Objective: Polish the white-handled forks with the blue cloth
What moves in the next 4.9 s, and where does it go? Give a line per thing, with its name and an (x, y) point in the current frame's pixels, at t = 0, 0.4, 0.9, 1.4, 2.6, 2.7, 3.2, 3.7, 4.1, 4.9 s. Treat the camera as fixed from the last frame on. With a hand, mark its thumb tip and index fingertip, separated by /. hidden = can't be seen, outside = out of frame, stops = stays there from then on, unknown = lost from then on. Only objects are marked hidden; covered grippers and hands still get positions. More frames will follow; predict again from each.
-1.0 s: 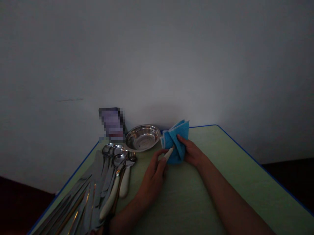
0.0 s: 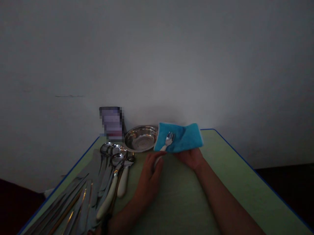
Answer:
white-handled fork: (163, 149) (166, 164) (169, 158) (172, 158) (164, 146) (168, 150) (162, 146) (170, 153) (168, 151) (166, 152)
blue cloth: (179, 138) (171, 141) (171, 139) (175, 138) (176, 137) (175, 138) (174, 138) (175, 139) (179, 136) (173, 141)
left hand: (162, 160)/(167, 154) (168, 166)/(170, 161) (171, 166)/(171, 170) (174, 167)/(173, 177) (161, 157)/(166, 161) (166, 159)/(169, 164) (160, 155)/(163, 161) (169, 161)/(170, 168) (164, 158)/(167, 166) (166, 159)/(168, 165)
right hand: (183, 132)/(174, 131) (172, 143)/(169, 141) (172, 142)/(170, 142) (179, 134)/(172, 138) (183, 137)/(177, 133) (180, 137)/(175, 135) (176, 143)/(172, 138) (183, 133)/(174, 134) (181, 136)/(177, 131) (178, 139)/(175, 138)

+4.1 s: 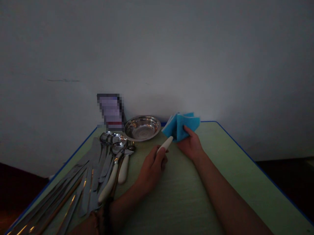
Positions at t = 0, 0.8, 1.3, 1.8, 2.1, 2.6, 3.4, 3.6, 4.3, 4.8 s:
white-handled fork: (169, 141) (167, 141) (174, 145) (176, 145) (178, 145) (171, 147) (168, 153) (172, 150) (173, 153) (174, 155)
blue cloth: (181, 126) (174, 131) (175, 132) (178, 131) (179, 131) (171, 133) (167, 138) (172, 134) (176, 158) (190, 155)
left hand: (165, 148)/(168, 155) (167, 149)/(169, 154) (173, 155)/(175, 166) (171, 154)/(172, 167) (173, 155)/(172, 164) (172, 154)/(172, 161) (172, 155)/(170, 161) (170, 151)/(170, 163) unknown
right hand: (183, 127)/(179, 122) (180, 129)/(177, 128) (180, 126)/(175, 127) (180, 128)/(177, 130) (180, 128)/(178, 129) (175, 130)/(169, 131) (170, 140)/(166, 139) (174, 133)/(170, 133) (173, 158)/(173, 160) (190, 151)/(185, 151)

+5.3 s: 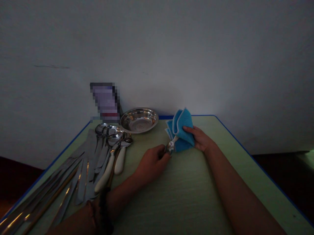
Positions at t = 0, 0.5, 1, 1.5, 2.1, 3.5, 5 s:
white-handled fork: (176, 139) (172, 136) (167, 139) (168, 136) (170, 134) (169, 145) (168, 140)
blue cloth: (181, 130) (174, 126) (169, 127) (171, 125) (171, 126) (167, 127) (167, 127)
left hand: (170, 153)/(168, 161) (170, 147)/(167, 159) (166, 145)/(166, 158) (168, 145)/(166, 157) (169, 147)/(166, 158) (171, 148)/(166, 156) (171, 149)/(167, 157)
right hand: (182, 128)/(178, 127) (176, 122)/(173, 125) (169, 126)/(167, 128) (173, 121)/(168, 123) (175, 119)/(169, 124) (167, 129)/(165, 128) (169, 123)/(166, 127)

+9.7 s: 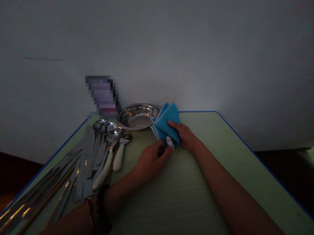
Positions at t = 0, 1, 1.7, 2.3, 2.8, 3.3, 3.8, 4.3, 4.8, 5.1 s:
white-handled fork: (168, 138) (167, 138) (172, 132) (169, 132) (170, 132) (169, 134) stops
blue cloth: (167, 123) (167, 124) (177, 121) (170, 123) stops
right hand: (168, 122)/(164, 123) (168, 122)/(165, 123) (179, 115)/(174, 117) (174, 117)/(168, 121) (173, 117)/(168, 121) (171, 119)/(168, 122) stops

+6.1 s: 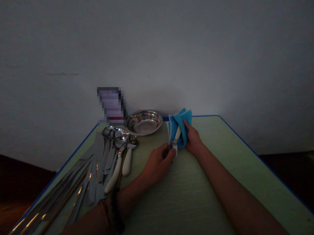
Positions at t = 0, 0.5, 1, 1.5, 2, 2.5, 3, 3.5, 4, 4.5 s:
blue cloth: (180, 128) (175, 129) (175, 129) (175, 129) (177, 129) (177, 129) (178, 129) (175, 129) (174, 131) (182, 126)
right hand: (183, 121)/(178, 123) (175, 127)/(173, 129) (175, 127)/(173, 129) (175, 127)/(173, 128) (181, 121)/(173, 125) (179, 121)/(173, 126) (181, 120)/(174, 125) (175, 127)/(172, 128) (176, 125)/(171, 128) (183, 121)/(179, 121)

